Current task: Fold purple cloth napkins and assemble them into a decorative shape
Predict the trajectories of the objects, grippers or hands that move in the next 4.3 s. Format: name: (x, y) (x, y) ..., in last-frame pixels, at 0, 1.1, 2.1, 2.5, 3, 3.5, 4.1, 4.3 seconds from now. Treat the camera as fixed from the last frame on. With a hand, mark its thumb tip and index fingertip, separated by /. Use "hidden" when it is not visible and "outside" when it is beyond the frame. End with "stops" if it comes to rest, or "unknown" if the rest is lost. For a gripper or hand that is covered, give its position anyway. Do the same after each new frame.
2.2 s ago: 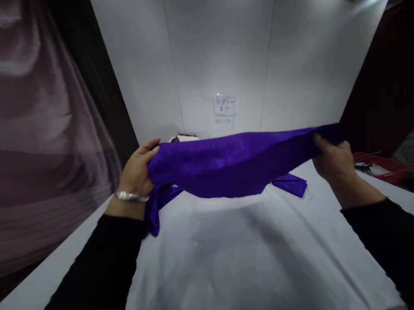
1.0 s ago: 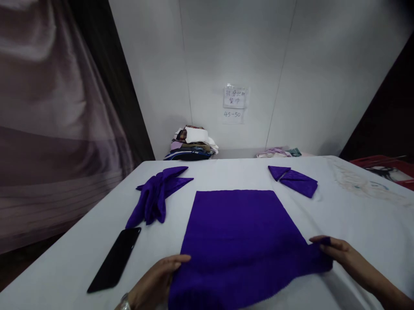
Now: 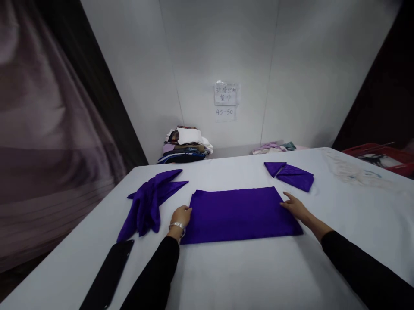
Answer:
left hand: (192, 208)/(192, 210) (186, 227)/(186, 233) (188, 232)/(182, 243) (187, 231)/(183, 244) (187, 230)/(183, 242) (202, 226)/(196, 223) (208, 228)/(200, 215) (197, 217)/(187, 210)
right hand: (281, 201)/(281, 192) (294, 221)/(297, 210) (297, 225)/(295, 214) (296, 224)/(293, 214) (292, 220)/(290, 212) (272, 225)/(269, 213) (277, 231)/(275, 215) (279, 224)/(279, 209)

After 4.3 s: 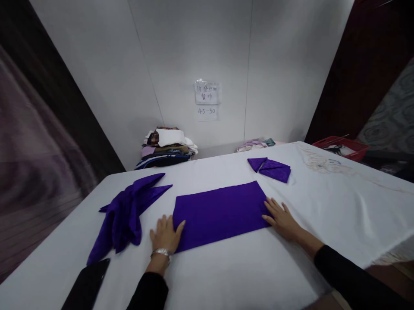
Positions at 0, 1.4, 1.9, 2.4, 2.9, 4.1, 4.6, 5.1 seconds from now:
purple cloth napkin: (220, 214) (225, 214) (223, 214) (222, 215) (225, 214) (222, 219) (227, 219) (241, 214)
right hand: (262, 216)/(262, 202) (204, 215)/(204, 202) (253, 196)/(256, 188) (243, 201)/(246, 191) (264, 216)/(260, 206) (238, 234)/(235, 219) (236, 210)/(230, 204) (260, 196)/(242, 202)

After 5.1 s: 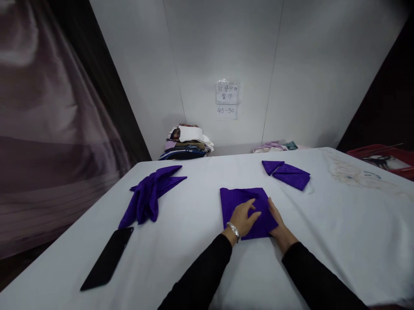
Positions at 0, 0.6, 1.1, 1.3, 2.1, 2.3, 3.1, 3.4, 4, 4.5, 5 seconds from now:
left hand: (260, 213)/(257, 200) (239, 219)/(234, 208) (244, 224)/(236, 211) (243, 222)/(236, 209) (240, 212)/(235, 203) (240, 204)/(235, 195) (235, 218)/(232, 207) (246, 243)/(240, 222) unknown
right hand: (269, 199)/(249, 202) (257, 201)/(254, 203) (265, 202)/(261, 201) (266, 204)/(262, 200) (260, 214)/(256, 202) (248, 226)/(245, 209) (249, 224)/(247, 209) (238, 228)/(234, 211) (219, 203)/(218, 192) (219, 195)/(220, 186) (277, 215)/(278, 205)

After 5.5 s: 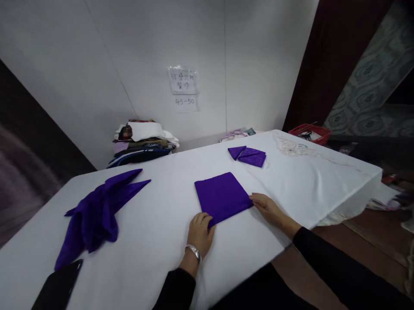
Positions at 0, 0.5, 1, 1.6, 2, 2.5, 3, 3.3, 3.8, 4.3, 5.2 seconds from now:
purple cloth napkin: (222, 197) (220, 197) (222, 196) (219, 198) (219, 198) (220, 198) (222, 197) (222, 196) (215, 202) (215, 207) (214, 208)
left hand: (212, 225)/(213, 218) (214, 221)/(216, 220) (219, 214)/(213, 202) stops
right hand: (254, 202)/(248, 199) (246, 205)/(240, 202) (193, 205)/(193, 192) (205, 190)/(206, 179) (194, 190)/(193, 181) (217, 197)/(217, 185) (253, 204)/(250, 192) (249, 215)/(241, 204) (231, 224)/(222, 225) (191, 219)/(184, 209) (203, 178)/(204, 173)

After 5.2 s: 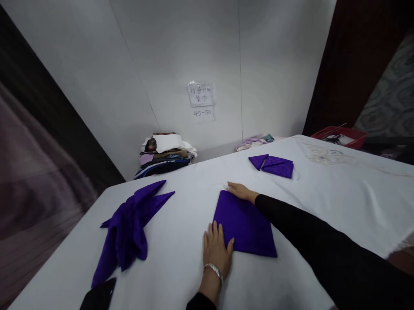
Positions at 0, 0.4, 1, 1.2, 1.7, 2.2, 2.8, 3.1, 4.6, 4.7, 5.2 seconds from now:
purple cloth napkin: (243, 224) (243, 221) (243, 226) (234, 235) (240, 238) (242, 242) (238, 240) (239, 240) (233, 234) (234, 233) (243, 242)
left hand: (231, 239)/(220, 225) (230, 237)/(220, 223) (207, 227)/(208, 219) (198, 218)/(198, 210) (226, 253)/(218, 237) (232, 264)/(221, 243) (223, 222)/(208, 214) (222, 223)/(208, 214) (245, 256)/(250, 245) (244, 257)/(250, 245) (225, 289)/(236, 269)
right hand: (228, 189)/(227, 184) (258, 198)/(255, 194) (264, 207)/(257, 203) (262, 228)/(253, 215) (267, 240)/(260, 231) (243, 234)/(234, 224) (223, 224)/(221, 208) unknown

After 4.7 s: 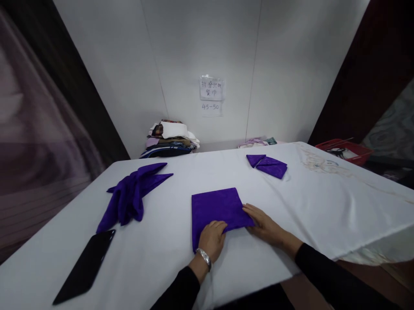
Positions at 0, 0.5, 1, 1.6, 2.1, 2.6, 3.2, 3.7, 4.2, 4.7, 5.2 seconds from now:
purple cloth napkin: (217, 214) (223, 221) (213, 220) (212, 220) (210, 220) (211, 221) (210, 219) (212, 217) (213, 215) stops
left hand: (222, 233)/(229, 225) (202, 253)/(214, 241) (195, 248)/(191, 231) (189, 252)/(187, 238) (188, 252)/(187, 239) (188, 252)/(187, 240) (193, 242)/(194, 234) (221, 219)/(213, 208) (220, 219)/(212, 207) unknown
right hand: (251, 226)/(244, 210) (249, 229)/(240, 229) (217, 205)/(213, 202) (215, 204)/(212, 198) (214, 204)/(212, 198) (215, 204)/(214, 198) (215, 204)/(213, 197) (215, 201)/(214, 195) (233, 192)/(231, 187) (241, 204)/(239, 192) (225, 227)/(220, 209)

